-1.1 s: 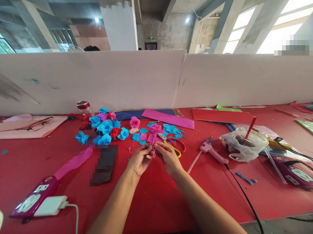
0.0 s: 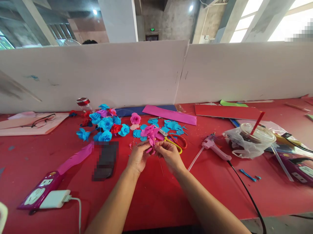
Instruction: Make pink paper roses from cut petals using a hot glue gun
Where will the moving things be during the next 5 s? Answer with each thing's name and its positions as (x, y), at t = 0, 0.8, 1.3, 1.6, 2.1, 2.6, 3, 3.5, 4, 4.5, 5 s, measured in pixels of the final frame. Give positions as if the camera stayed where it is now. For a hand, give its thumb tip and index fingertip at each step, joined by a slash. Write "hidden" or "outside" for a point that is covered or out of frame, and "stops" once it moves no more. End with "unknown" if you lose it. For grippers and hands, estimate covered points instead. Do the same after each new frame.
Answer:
pink paper rose on a stem: (150, 132) (149, 135) (149, 135) (149, 135) (149, 135) (149, 135) (148, 135) (148, 135) (150, 139) (138, 134) (134, 132)
left hand: (154, 142)/(154, 141) (152, 141)/(150, 140) (153, 142)/(151, 141) (152, 141)/(149, 140) (152, 141)/(149, 140) (154, 142)/(153, 141) (152, 143)/(152, 141) (154, 143)/(153, 143) (156, 148)/(152, 147) (149, 142)/(147, 141) (144, 139)/(140, 139)
right hand: (155, 145)/(155, 148) (153, 149)/(154, 148) (156, 143)/(155, 150) (156, 146)/(155, 142) (155, 147)/(153, 143) (154, 146)/(151, 144) (154, 147)/(152, 145) (153, 147)/(151, 149) (155, 147)/(151, 151) (156, 143)/(155, 149) (153, 143)/(151, 142)

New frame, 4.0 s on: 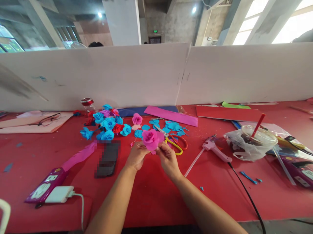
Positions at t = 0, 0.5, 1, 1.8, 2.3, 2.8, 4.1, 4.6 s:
pink paper rose on a stem: (152, 138) (140, 133) (136, 132) (143, 131) (144, 131) (144, 130) (142, 134) (142, 134)
left hand: (157, 148)/(153, 147) (150, 142)/(149, 141) (145, 139)/(142, 138) (150, 141)/(149, 138) (148, 140)/(148, 138) (149, 139)/(150, 138) (150, 142)/(148, 140) (148, 140)/(149, 140)
right hand: (156, 147)/(152, 150) (157, 143)/(156, 149) (154, 143)/(152, 142) (150, 143)/(147, 142) (150, 144)/(147, 144) (149, 143)/(148, 145) (148, 145)/(144, 145) (148, 144)/(149, 151)

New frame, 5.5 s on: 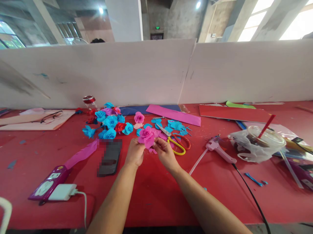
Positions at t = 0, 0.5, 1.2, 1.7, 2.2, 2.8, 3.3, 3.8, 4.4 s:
pink paper rose on a stem: (148, 136) (150, 134) (150, 130) (148, 131) (148, 130) (148, 130) (146, 131) (134, 124) (134, 121)
pink paper petal: (153, 151) (153, 151) (153, 151) (153, 151) (153, 151) (153, 151) (153, 151) (153, 151) (156, 157)
left hand: (154, 142)/(152, 140) (156, 142)/(151, 140) (153, 137)/(154, 135) (152, 137)/(152, 137) (152, 137)/(152, 137) (152, 137)/(152, 139) (153, 138)/(151, 138) (141, 131)/(139, 132) (138, 131)/(137, 131)
right hand: (151, 143)/(149, 144) (152, 143)/(149, 142) (152, 141)/(150, 141) (151, 143)/(149, 144) (151, 143)/(149, 143) (150, 143)/(150, 144) (153, 143)/(150, 145) (153, 148)/(153, 151) (161, 154)/(158, 151)

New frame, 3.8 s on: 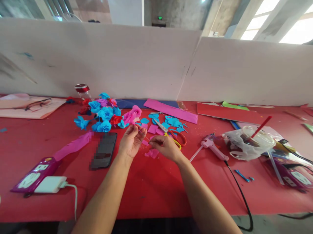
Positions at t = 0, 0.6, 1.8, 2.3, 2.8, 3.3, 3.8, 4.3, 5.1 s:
pink paper rose on a stem: (131, 118) (132, 115) (145, 123) (143, 125) (143, 124) (144, 125) stops
pink paper petal: (153, 153) (152, 152) (150, 133) (148, 134) (149, 134) hidden hidden hidden hidden
left hand: (138, 125)/(136, 127) (135, 125)/(135, 125) (149, 131)/(148, 130) (148, 131)/(148, 132) (148, 131)/(148, 132) (148, 131)/(148, 133) (149, 131)/(152, 131) (151, 133)/(151, 134) (151, 133)/(151, 134)
right hand: (150, 144)/(149, 147) (157, 150)/(154, 147) (151, 136)/(150, 138) (148, 139)/(148, 141) (148, 138)/(148, 141) (148, 138)/(147, 141) (149, 137)/(147, 139) stops

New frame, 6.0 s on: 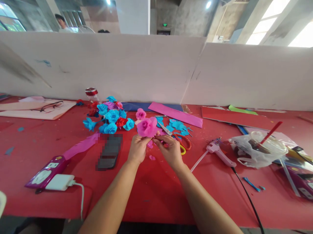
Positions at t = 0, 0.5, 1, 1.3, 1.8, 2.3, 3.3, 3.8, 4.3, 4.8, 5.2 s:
pink paper rose on a stem: (147, 127) (141, 120) (141, 122) (144, 121) (144, 124) (147, 120) (155, 135) (152, 128) (151, 121) (125, 121) (134, 118)
left hand: (154, 134)/(154, 135) (149, 130)/(149, 131) (150, 131)/(152, 133) (156, 135)/(154, 131) (154, 134)/(154, 134) (156, 135)/(155, 131) (154, 140)/(154, 141) (158, 137)/(158, 134) (155, 135)/(156, 134) (139, 126)/(139, 127) (144, 128)/(143, 129)
right hand: (155, 140)/(153, 140) (157, 138)/(157, 131) (155, 141)/(151, 138) (157, 140)/(153, 138) (157, 141)/(153, 140) (157, 141)/(154, 140) (160, 141)/(160, 145) (158, 140)/(154, 139) (156, 140)/(153, 139) (155, 142)/(154, 146) (154, 144)/(151, 147)

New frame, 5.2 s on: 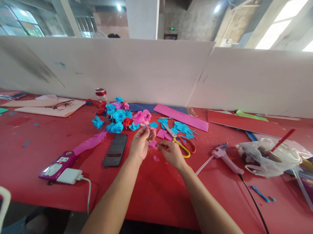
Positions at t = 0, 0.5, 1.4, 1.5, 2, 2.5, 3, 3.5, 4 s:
pink paper rose on a stem: (141, 118) (146, 118) (144, 119) (143, 119) (143, 119) (143, 119) (143, 119) (146, 120) (147, 122)
left hand: (150, 129)/(150, 130) (155, 131)/(155, 133) (146, 127)/(149, 126) (145, 127)/(148, 126) (144, 126)/(146, 126) (145, 126)/(145, 128) (145, 126)/(146, 128) (149, 128)/(150, 129) (151, 128)/(152, 131)

